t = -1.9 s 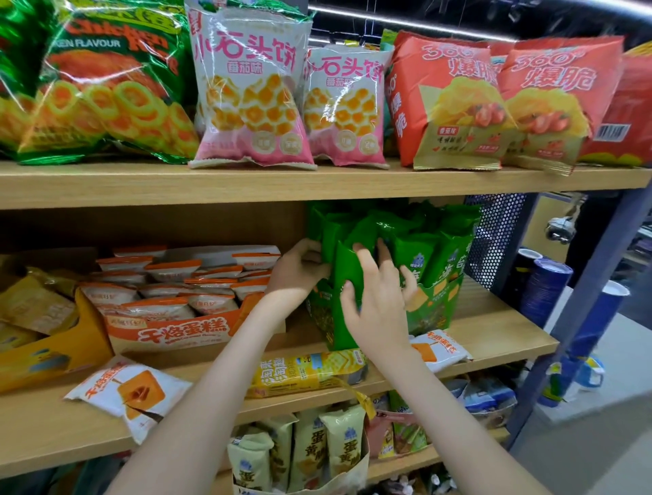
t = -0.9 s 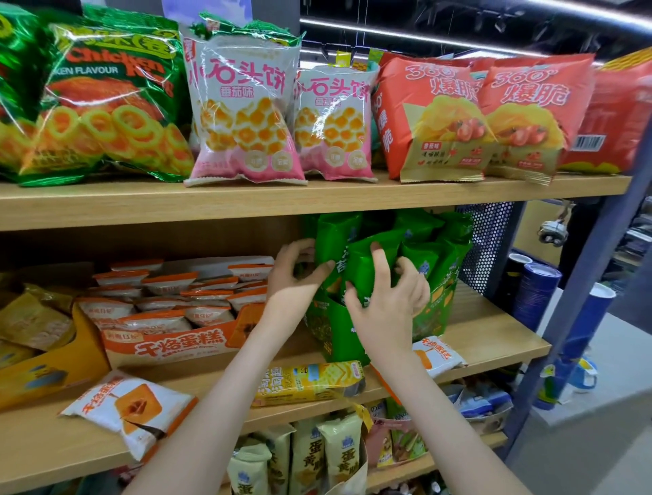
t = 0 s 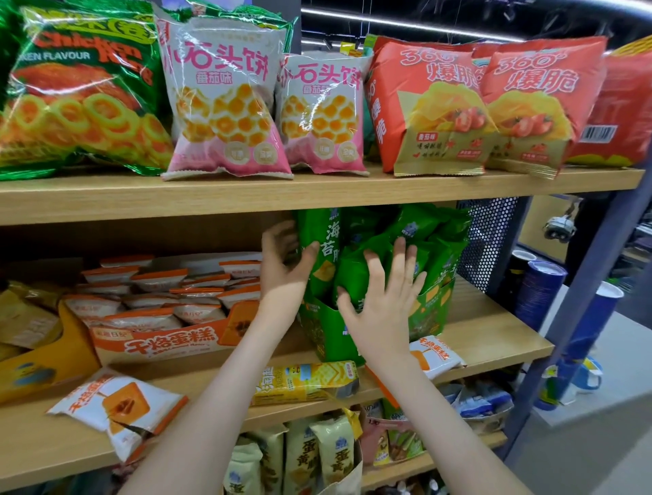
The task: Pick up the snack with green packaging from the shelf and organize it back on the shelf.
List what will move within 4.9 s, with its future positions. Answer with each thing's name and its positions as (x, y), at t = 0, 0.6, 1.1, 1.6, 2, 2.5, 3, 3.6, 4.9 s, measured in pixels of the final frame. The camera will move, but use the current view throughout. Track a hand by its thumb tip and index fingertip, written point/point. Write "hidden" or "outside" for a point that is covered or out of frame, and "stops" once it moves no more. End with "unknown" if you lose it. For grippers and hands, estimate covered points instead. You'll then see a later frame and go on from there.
green seaweed crisp pack: (320, 250) (347, 248) (350, 248) (335, 248) (351, 248) (327, 247) (239, 286) outside outside
left hand: (316, 243)/(295, 224) (346, 282)/(329, 263) (349, 279)/(333, 263) (337, 281)/(321, 260) (355, 262)/(344, 218) (333, 263)/(325, 218) (231, 290)/(212, 267) outside outside
right hand: (344, 284)/(367, 252) (344, 307)/(389, 248) (347, 309)/(391, 251) (347, 306)/(391, 252) (350, 308)/(394, 255) (350, 306)/(393, 255) (346, 305)/(393, 252) (207, 494)/outside outside

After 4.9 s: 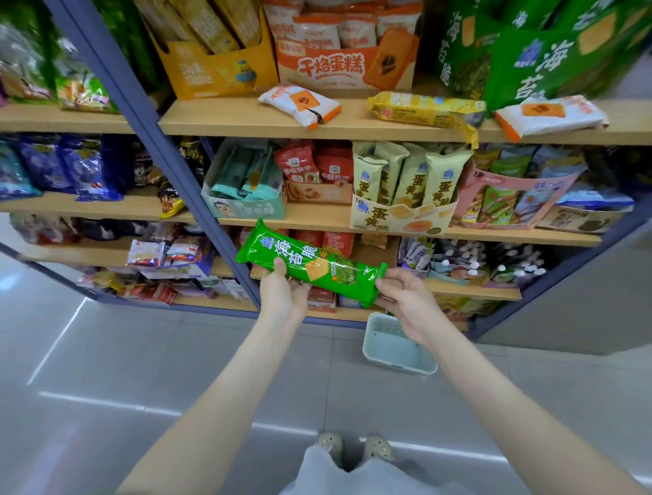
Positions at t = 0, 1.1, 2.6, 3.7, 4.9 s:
green seaweed crisp pack: (311, 263) (302, 254) (341, 262) (344, 34) outside
left hand: (284, 261)/(284, 254) (273, 251)/(276, 250) (348, 257)/(326, 248) (347, 69)/(335, 32) outside
right hand: (374, 283)/(372, 276) (360, 294)/(364, 298) (331, 275)/(343, 232) (457, 98)/(493, 34) outside

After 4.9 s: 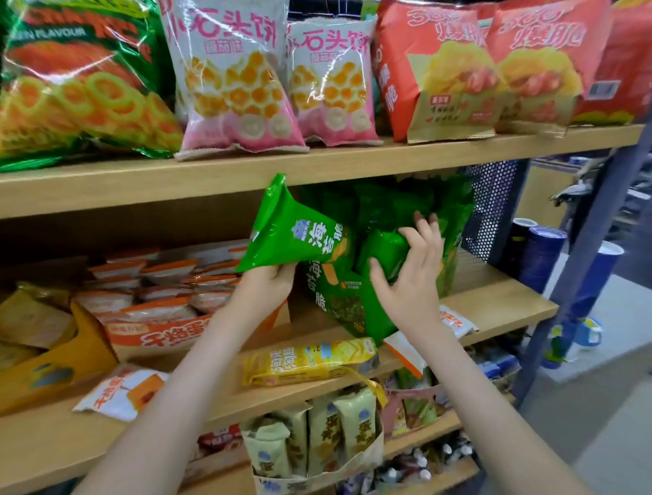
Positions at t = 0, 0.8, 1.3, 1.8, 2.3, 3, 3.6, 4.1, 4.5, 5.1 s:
green seaweed crisp pack: (301, 235) (344, 230) (340, 225) (362, 221) (355, 238) (348, 240) (352, 240) (363, 240) (374, 241) (380, 244)
green seaweed crisp pack: hidden hidden hidden hidden (331, 220) (333, 218) (335, 217) (337, 225) (342, 221) (351, 219)
left hand: (290, 250)/(300, 246) (340, 251)/(327, 223) (348, 254)/(309, 215) (364, 248)/(353, 187) (328, 271)/(351, 219) (328, 230)/(319, 224) (333, 235)/(323, 227) (341, 243)/(325, 230) (350, 234)/(330, 223) (359, 236)/(340, 218)
right hand: (375, 255)/(396, 228) (378, 256)/(399, 228) (376, 257)/(398, 226) (377, 257)/(399, 227) (354, 257)/(362, 215) (347, 266)/(360, 223) (344, 276)/(363, 222) (355, 281)/(375, 225) (365, 279)/(385, 225) (365, 284)/(389, 229)

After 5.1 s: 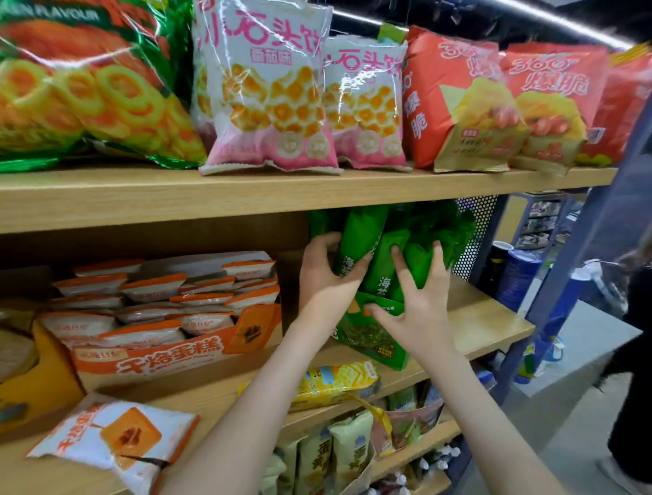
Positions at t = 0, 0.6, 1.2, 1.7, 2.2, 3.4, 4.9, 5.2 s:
green seaweed crisp pack: (386, 265) (416, 268) (431, 266) (442, 274) (454, 276) (434, 261) stops
green seaweed crisp pack: (360, 240) (394, 243) (426, 250) (446, 253) (468, 247) (476, 402) outside outside
green seaweed crisp display box: (377, 327) (413, 331) (420, 334) (420, 332) (425, 330) (429, 326) stops
left hand: (366, 257)/(347, 238) (404, 268)/(368, 242) (430, 276)/(404, 244) (439, 287)/(431, 251) (459, 280)/(452, 236) (472, 413)/(449, 365) outside outside
right hand: (366, 304)/(394, 250) (410, 308)/(432, 252) (426, 311)/(449, 250) (432, 314)/(462, 251) (443, 309)/(468, 249) (480, 317)/(469, 288) outside outside

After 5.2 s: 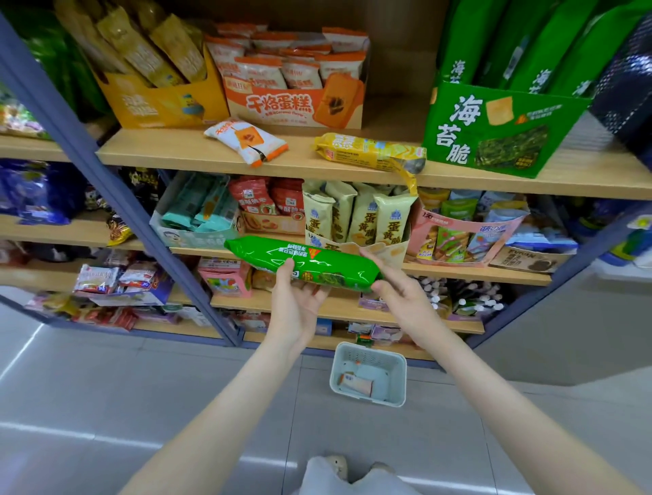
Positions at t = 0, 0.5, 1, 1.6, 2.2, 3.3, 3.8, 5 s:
green seaweed crisp pack: (548, 51) (548, 51) (548, 51) (548, 51) (548, 51) (548, 51) (537, 47) (568, 34)
green seaweed crisp pack: (304, 263) (316, 276) (324, 284) (317, 307) (359, 295) (410, 28) (452, 1) (469, 0)
left hand: (297, 261)/(303, 254) (307, 268)/(314, 267) (318, 276)/(328, 284) (322, 281)/(330, 294) (359, 308)/(358, 301) (427, 82)/(423, 42) (456, 54)/(460, 18) (470, 37)/(470, 23)
right hand: (368, 280)/(360, 247) (368, 293)/(369, 255) (386, 306)/(373, 262) (363, 325)/(349, 311) (355, 305)/(343, 291) (504, 122)/(514, 71) (515, 68)/outside (537, 46)/(574, 6)

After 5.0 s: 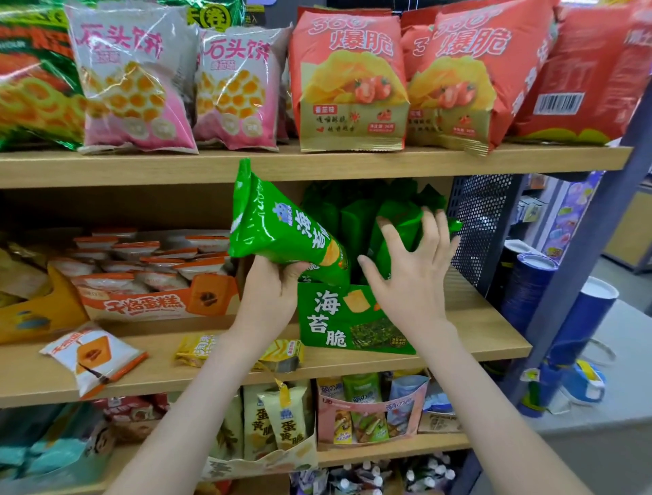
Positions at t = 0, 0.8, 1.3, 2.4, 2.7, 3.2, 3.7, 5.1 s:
green seaweed crisp pack: (392, 237) (390, 244) (398, 243) (358, 251) (358, 251) (358, 251) (358, 251) hidden
green seaweed crisp pack: (290, 230) (345, 239) (356, 243) hidden hidden hidden hidden hidden
green seaweed crisp pack: (321, 212) (321, 212) (321, 212) (315, 238) (310, 234) (326, 234) (261, 201) outside
left hand: (300, 257)/(298, 245) (345, 277)/(337, 257) (344, 265)/(351, 215) (326, 249)/(301, 220) (321, 239)/(295, 213) (336, 258)/(322, 210) (295, 221)/(253, 185) outside
right hand: (366, 253)/(384, 223) (379, 257)/(399, 225) (365, 253)/(388, 203) (322, 290)/(343, 239) (322, 289)/(343, 240) (325, 292)/(351, 243) (332, 289)/(350, 243) outside

